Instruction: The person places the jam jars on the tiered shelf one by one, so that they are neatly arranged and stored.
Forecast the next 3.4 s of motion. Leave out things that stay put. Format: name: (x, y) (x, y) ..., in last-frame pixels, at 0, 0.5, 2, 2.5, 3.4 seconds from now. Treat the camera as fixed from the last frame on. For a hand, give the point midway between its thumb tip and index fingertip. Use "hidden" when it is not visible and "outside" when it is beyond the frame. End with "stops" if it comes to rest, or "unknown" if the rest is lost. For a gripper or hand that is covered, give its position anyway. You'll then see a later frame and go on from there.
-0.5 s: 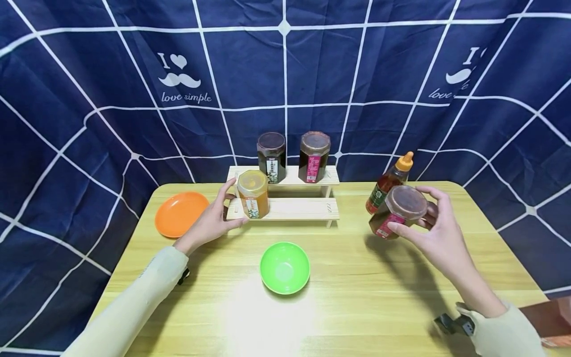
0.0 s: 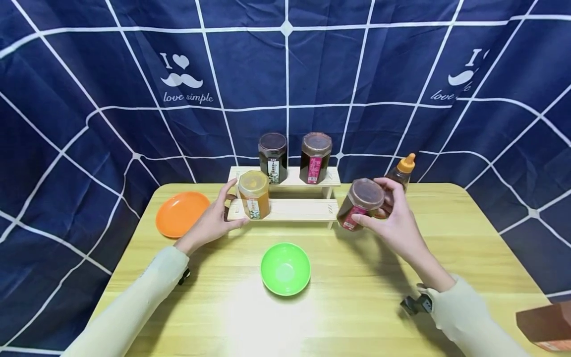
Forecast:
dark jam jar with pink label: (360, 204) (323, 199) (295, 194) stops
right hand: (374, 198) (335, 194) (308, 188) (309, 191) (359, 192)

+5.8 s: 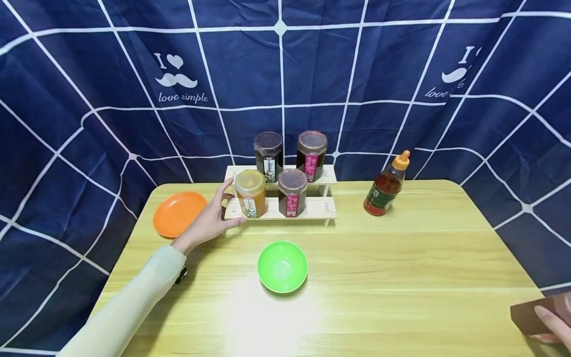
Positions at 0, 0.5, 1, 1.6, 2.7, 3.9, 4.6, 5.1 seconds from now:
reddish-brown jam jar with red label: hidden hidden hidden (488, 265) (390, 219) (333, 196) (330, 193) (329, 194)

